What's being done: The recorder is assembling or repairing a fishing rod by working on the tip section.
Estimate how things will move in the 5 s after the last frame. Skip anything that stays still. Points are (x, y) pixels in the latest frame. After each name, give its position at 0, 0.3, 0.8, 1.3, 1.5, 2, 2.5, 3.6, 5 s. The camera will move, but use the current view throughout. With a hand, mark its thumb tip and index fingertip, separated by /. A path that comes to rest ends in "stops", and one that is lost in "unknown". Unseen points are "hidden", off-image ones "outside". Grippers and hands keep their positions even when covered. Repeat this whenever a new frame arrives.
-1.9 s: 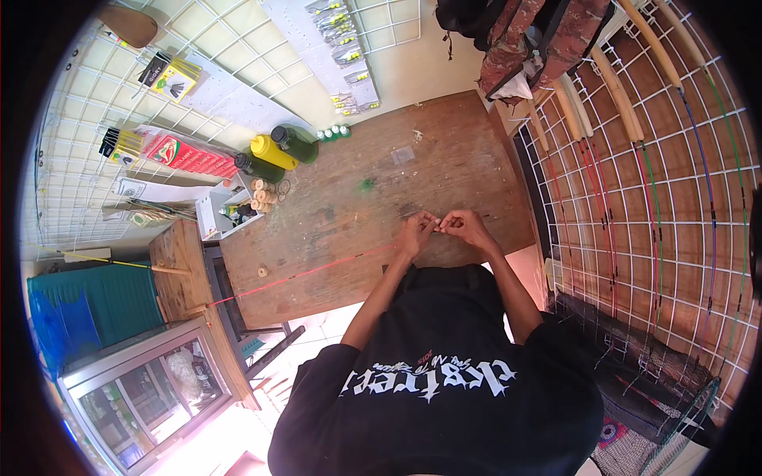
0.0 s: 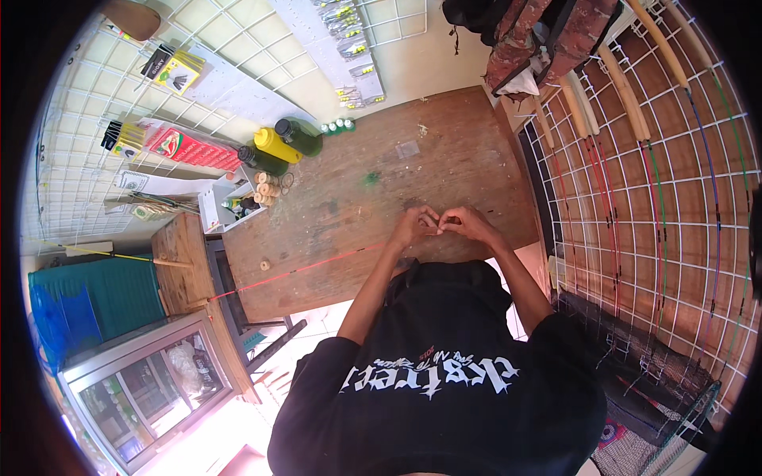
red fishing rod with wooden handle: (360, 250) (360, 251) (361, 254) (361, 254) (360, 253) (361, 253) (362, 251) (355, 253) (284, 231)
left hand: (441, 231)/(438, 219) (438, 231)/(434, 220) (435, 218)/(433, 217) (438, 223)/(435, 224) (437, 224)/(434, 225) (427, 221)/(422, 223) (424, 224)/(421, 223) (326, 266)/(317, 253) (255, 265)/(253, 255)
right hand: (443, 230)/(441, 224) (441, 230)/(444, 226) (441, 228)/(445, 223) (443, 228)/(445, 224) (444, 229)/(445, 225) (447, 235)/(448, 230) (450, 235)/(452, 230) (448, 232)/(446, 224) (399, 155)/(396, 154)

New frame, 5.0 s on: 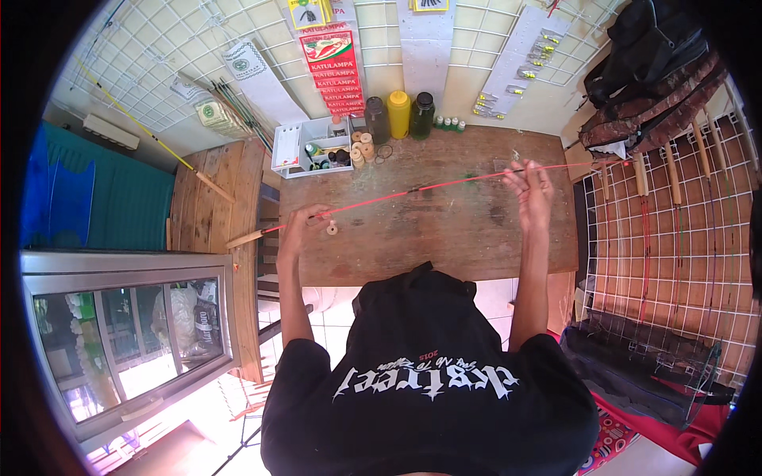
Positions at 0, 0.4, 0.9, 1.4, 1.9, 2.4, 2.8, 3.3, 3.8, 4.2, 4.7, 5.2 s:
red fishing rod with wooden handle: (413, 189) (452, 160) (445, 140) (493, 66) (469, 6) (465, 54) (415, 28) (411, 23) (411, 23) (411, 23) (411, 23) (422, 28)
small wooden line spool: (331, 230) (331, 230) (331, 230) (331, 230) (331, 230) (331, 230) (331, 230) (331, 230) (357, 211) (376, 198) (426, 205) (462, 215)
left hand: (329, 220)/(330, 209) (320, 218)/(320, 214) (322, 217)/(325, 214) (366, 202)/(368, 194) (402, 181)/(402, 169) (426, 200)/(428, 189) (411, 189)/(412, 181) (383, 194)/(374, 179) (344, 234)/(334, 221) (380, 200)/(375, 191) (418, 208)/(422, 188) (408, 199)/(405, 186)
right hand: (532, 165)/(523, 163) (585, 128)/(576, 124) (608, 77)/(597, 69) (614, 6)/outside (431, 123)/(436, 99) (427, 173)/(424, 159) (411, 164)/(409, 143) (414, 191)/(415, 169) (414, 218)/(415, 195) (424, 204)/(426, 183) (433, 208)/(432, 199) (464, 214)/(464, 208)

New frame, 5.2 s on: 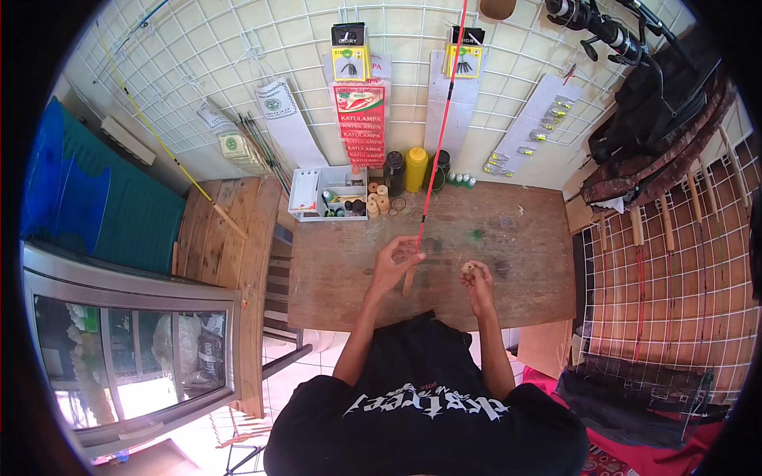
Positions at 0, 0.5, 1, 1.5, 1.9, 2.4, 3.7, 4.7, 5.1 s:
red fishing rod with wooden handle: (450, 93) (450, 88) (434, 91) (427, 83) stops
small wooden line spool: (468, 268) (466, 277) (475, 279) (491, 283) (452, 263) (435, 236) (420, 228) (427, 286) (417, 304)
left hand: (420, 253)/(417, 240) (419, 253)/(417, 246) (408, 253)/(411, 245) (404, 248)/(406, 240) (405, 249)/(405, 241) (389, 237)/(390, 231) (421, 238)/(420, 216) (418, 290)/(418, 274) (418, 302)/(416, 296)
right hand: (469, 267)/(469, 262) (463, 272)/(465, 267) (472, 273)/(476, 270) (483, 275)/(486, 274) (451, 263)/(454, 256) (433, 241)/(438, 231) (427, 228)/(424, 217) (428, 294)/(428, 276) (416, 310)/(420, 294)

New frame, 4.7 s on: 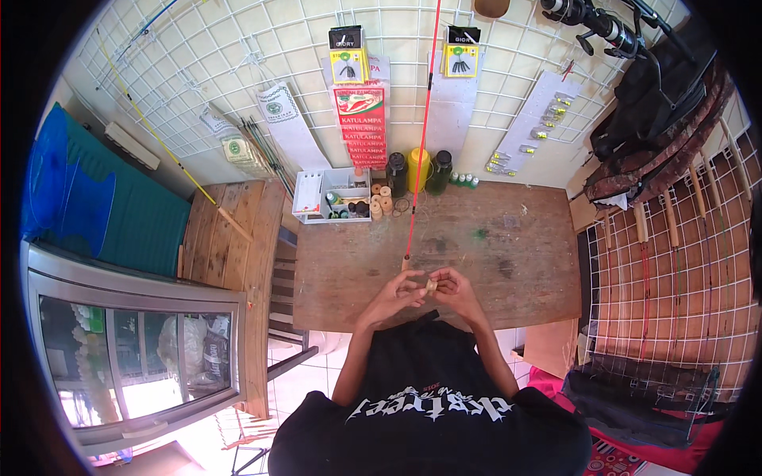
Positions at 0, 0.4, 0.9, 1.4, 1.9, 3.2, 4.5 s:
small wooden line spool: (431, 286) (421, 303) (416, 310) (402, 305) (398, 288) stops
left hand: (421, 289)/(422, 274) (422, 301)/(420, 296) (416, 314)/(415, 303) (400, 311)/(401, 298) (399, 294)/(393, 281) (398, 287)/(394, 281) (397, 287)/(394, 280)
right hand: (432, 293)/(432, 275) (420, 309)/(424, 293) (418, 292)/(418, 279) (430, 272)/(426, 271) (438, 277)/(449, 261) (413, 290)/(412, 286) (415, 299)/(415, 298)

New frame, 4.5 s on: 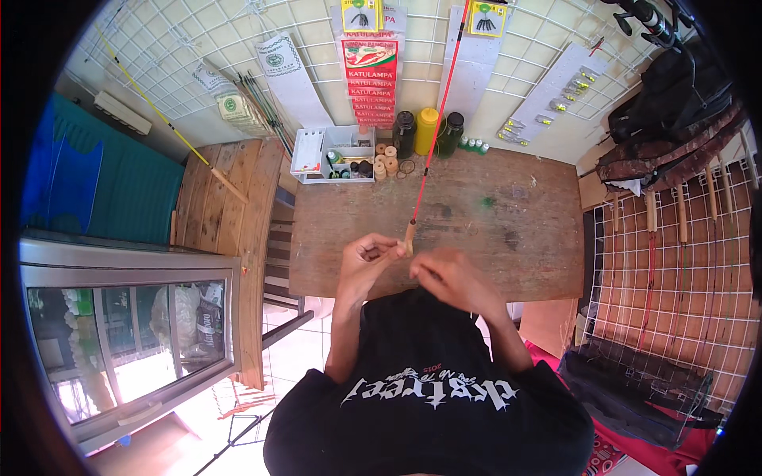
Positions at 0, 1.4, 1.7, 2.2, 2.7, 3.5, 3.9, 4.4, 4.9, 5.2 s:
small wooden line spool: (404, 249) (400, 230) (409, 235) (415, 242) (395, 207) (386, 203) (382, 240) (403, 261) stops
left hand: (404, 254)/(400, 246) (401, 235)/(393, 226) (400, 238)/(401, 228) (423, 247)/(414, 236) (404, 210)/(400, 203) (391, 206)/(385, 194) (385, 242)/(382, 232) (402, 257)/(406, 254) stops
right hand: (423, 268)/(422, 267) (417, 249)/(417, 240) (422, 243)/(420, 233) (426, 241)/(418, 230) (432, 216)/(427, 211) (417, 199)/(407, 194) (429, 214)/(423, 210) (417, 217)/(417, 206) (420, 227)/(419, 216) (420, 249)/(423, 237)

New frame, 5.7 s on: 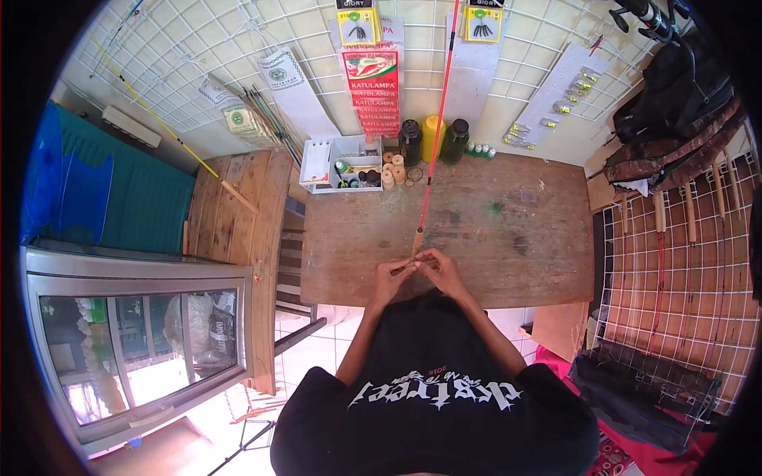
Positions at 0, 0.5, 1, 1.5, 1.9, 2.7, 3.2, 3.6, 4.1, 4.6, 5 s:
red fishing rod with wooden handle: (452, 43) (452, 43) (455, 40) (452, 41) (457, 36) (474, 38) stops
small wooden line spool: (414, 264) (412, 268) (431, 253) (431, 251) (430, 251) (437, 254) (431, 253) (427, 257) (419, 261) (416, 264) (416, 269)
left hand: (414, 267)/(413, 255) (416, 272)/(411, 251) (423, 246)/(410, 226) (421, 244)/(416, 234) (427, 238)/(427, 228) (434, 242)/(433, 224) (423, 247)/(420, 234) (422, 259)/(422, 249) (422, 267)/(416, 251) (409, 263)/(411, 254) (414, 271)/(413, 260)
right hand: (417, 265)/(419, 255) (412, 270)/(414, 261) (431, 255)/(431, 250) (434, 250)/(434, 245) (433, 251)/(435, 245) (441, 254)/(441, 248) (435, 254)/(437, 249) (431, 259)/(428, 253) (435, 257)/(428, 247) (426, 268)/(425, 263) (427, 260)/(427, 257)

